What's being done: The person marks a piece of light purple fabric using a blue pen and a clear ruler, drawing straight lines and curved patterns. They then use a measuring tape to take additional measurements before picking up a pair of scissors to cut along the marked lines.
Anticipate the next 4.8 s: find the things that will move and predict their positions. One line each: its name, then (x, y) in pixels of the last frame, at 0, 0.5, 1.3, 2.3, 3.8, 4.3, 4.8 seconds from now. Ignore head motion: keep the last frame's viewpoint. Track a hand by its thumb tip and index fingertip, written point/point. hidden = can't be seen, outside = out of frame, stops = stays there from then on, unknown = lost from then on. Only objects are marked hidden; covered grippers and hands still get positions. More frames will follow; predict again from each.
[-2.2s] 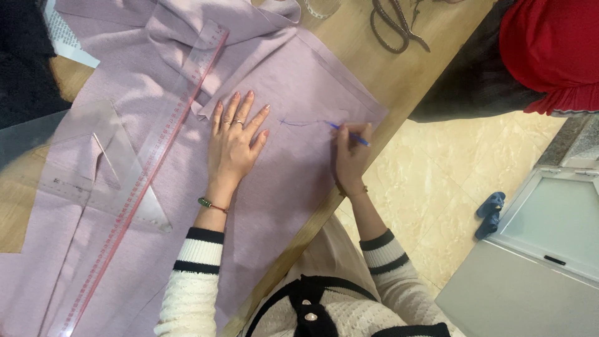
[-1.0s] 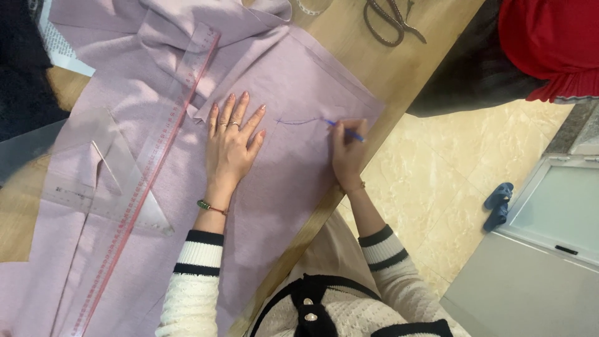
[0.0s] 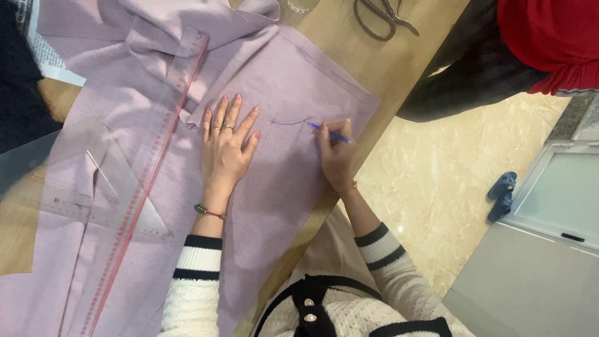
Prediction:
blue pen: (328, 132) (335, 128) (351, 118) (384, 79) (370, 69) (361, 69) (353, 70)
left hand: (259, 131)/(258, 109) (259, 131)/(259, 108) (260, 131)/(259, 107) (371, 146)/(368, 119) (380, 137)/(366, 111) (379, 135)/(362, 110) (380, 136)/(365, 114)
right hand: (322, 123)/(324, 127) (328, 120)/(329, 124) (346, 108)/(348, 112) (375, 76)/(377, 79) (355, 74)/(360, 77) (348, 76)/(354, 77) (344, 76)/(350, 75)

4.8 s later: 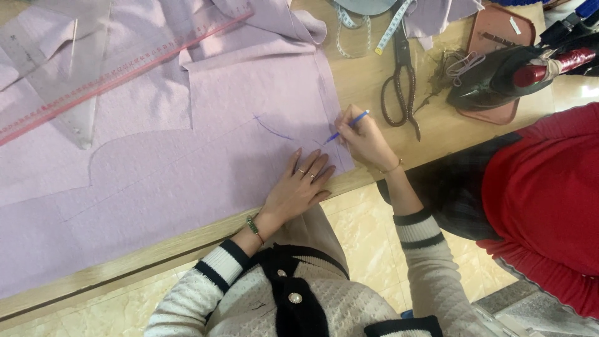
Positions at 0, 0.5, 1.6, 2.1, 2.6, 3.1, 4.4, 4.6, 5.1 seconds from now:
blue pen: (346, 126) (383, 151) (299, 172) (312, 173) (324, 187) (353, 228) (382, 143) (381, 146) (382, 150)
left hand: (332, 195)/(333, 169) (330, 197)/(333, 181) (249, 166)/(255, 143) (249, 168)/(255, 144) (250, 168)/(256, 144) (249, 171)/(256, 146) (329, 200)/(341, 176) stops
right hand: (337, 126)/(341, 129) (380, 141)/(378, 146) (313, 161)/(314, 162) (323, 160)/(323, 164) (336, 169)/(335, 170) (365, 208)/(363, 200) (349, 152)/(352, 155) (350, 154)/(356, 155) (352, 160)/(355, 161)

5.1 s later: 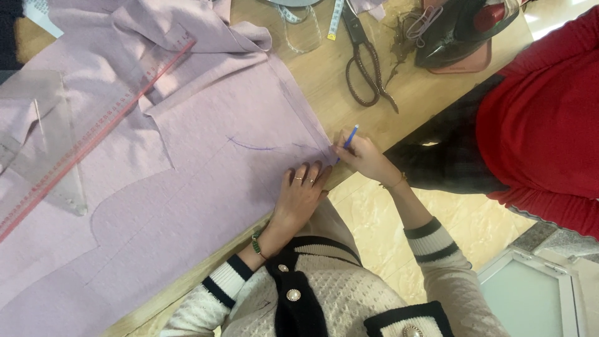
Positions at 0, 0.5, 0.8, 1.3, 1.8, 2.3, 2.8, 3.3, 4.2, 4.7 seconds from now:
blue pen: (348, 142) (347, 141) (343, 140) (350, 145) (338, 139) (326, 113) (307, 102) stops
measuring tape: (336, 17) (336, 17) (336, 17) (336, 17) (336, 17) (336, 17) (341, 3) (305, 59) (312, 113) (314, 109)
left hand: (325, 193)/(330, 169) (325, 194)/(329, 170) (326, 193)/(330, 169) (328, 203)/(330, 182) (317, 207)/(313, 193) (317, 206)/(320, 190) (272, 199)/(271, 180) (257, 188)/(249, 170) (258, 178)/(240, 153) (257, 175)/(243, 151)
right hand: (334, 150)/(338, 151) (333, 143)/(337, 145) (330, 140)/(335, 143) (337, 151)/(341, 154) (330, 138)/(334, 140) (321, 118)/(334, 120) (343, 5)/outside (300, 132)/(300, 131) (250, 157)/(248, 155) (253, 155)/(248, 151)

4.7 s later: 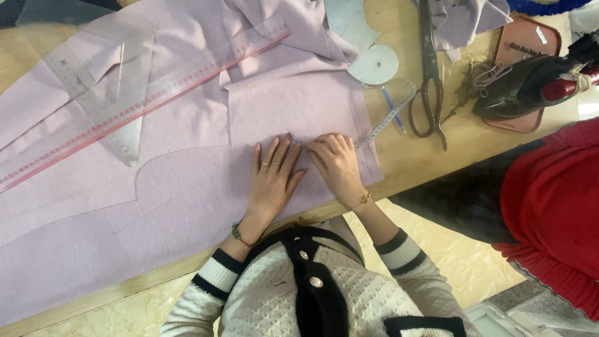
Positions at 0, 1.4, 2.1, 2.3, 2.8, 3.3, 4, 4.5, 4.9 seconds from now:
measuring tape: (382, 124) (398, 126) (397, 132) (395, 135) (387, 152) (387, 147) (389, 153) (379, 168) (375, 170)
left hand: (306, 171)/(300, 144) (320, 146)/(317, 148) (344, 151)/(346, 148) (355, 151)/(354, 153) (355, 152)/(355, 153) (354, 152)/(356, 151) (368, 159)/(371, 161) stops
right hand: (309, 151)/(306, 146) (353, 160)/(359, 157) (355, 159)/(358, 160) (356, 162)/(360, 162) (374, 175)/(379, 177) (371, 176)/(376, 179) (379, 179)/(386, 178) (376, 186)/(381, 190) (369, 192)/(373, 192)

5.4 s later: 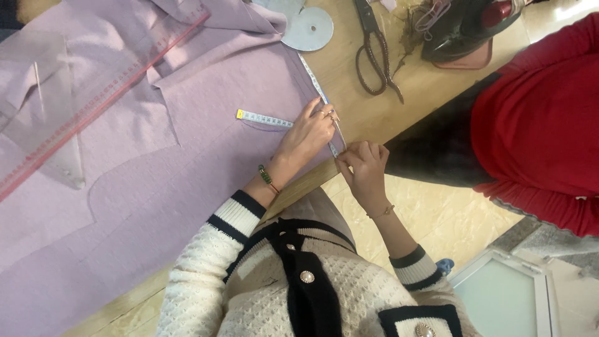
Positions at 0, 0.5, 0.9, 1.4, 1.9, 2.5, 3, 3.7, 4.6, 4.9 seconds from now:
blue pen: (330, 84) (330, 84) (330, 84) (330, 84) (330, 84) (330, 84) (330, 84) (330, 61) (94, 102) (63, 126)
long clear ruler with red edge: (79, 112) (79, 112) (79, 112) (79, 112) (79, 112) (79, 112) (79, 112) (79, 112) (68, 134) (48, 153)
measuring tape: (339, 134) (337, 128) (337, 123) (387, 66) stops
light purple garment: (103, 73) (103, 73) (103, 73) (103, 73) (105, 115) (98, 100) (101, 103) (106, 99) stops
left hand: (326, 127)/(329, 128) (326, 126)/(329, 126) (325, 132)/(330, 124) (187, 190)/(168, 171) outside outside outside (275, 190)/(268, 157) (131, 260)/(91, 243) (75, 283)/(42, 273)
right hand: (338, 159)/(341, 160) (335, 161)/(340, 160) (338, 161)/(341, 158) (323, 84)/(323, 72) (202, 90)/(191, 63) (187, 98)/(182, 64) (214, 120)/(210, 92) (342, 65)/(343, 61) (129, 101)/(95, 84) (96, 119)/(79, 106)

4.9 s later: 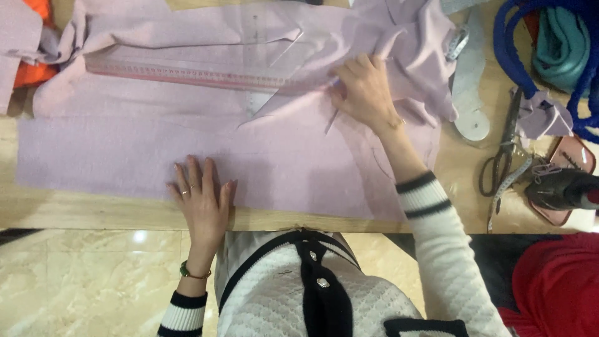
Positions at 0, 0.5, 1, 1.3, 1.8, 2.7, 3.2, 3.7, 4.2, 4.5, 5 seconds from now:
blue pen: (335, 84) (330, 199) (356, 208) (365, 189) (406, 146) (391, 146) (389, 147) (388, 147) (359, 148) (273, 154) (286, 146)
long clear ruler with red edge: (239, 80) (219, 124) (272, 218) (270, 181) (229, 184) (219, 175) (215, 175) (215, 172) (210, 169) (217, 166) (199, 172)
left hand: (227, 183)/(209, 160) (285, 162)/(293, 140) (278, 235)/(261, 234) (201, 215)/(184, 228) (175, 193)/(169, 184) (172, 179)/(153, 188) (170, 181)/(155, 181) (174, 175)/(157, 185) (177, 171)/(161, 168) (178, 169)/(166, 168) (147, 176)/(132, 176)
right hand: (332, 90)/(334, 76) (311, 202)/(314, 166) (354, 203)/(345, 191) (348, 191)/(345, 178) (406, 139)/(395, 133) (392, 139)/(391, 146) (393, 140)/(391, 146) (390, 138)/(390, 147) (351, 146)/(356, 147) (268, 153)/(272, 150) (292, 137)/(293, 145)

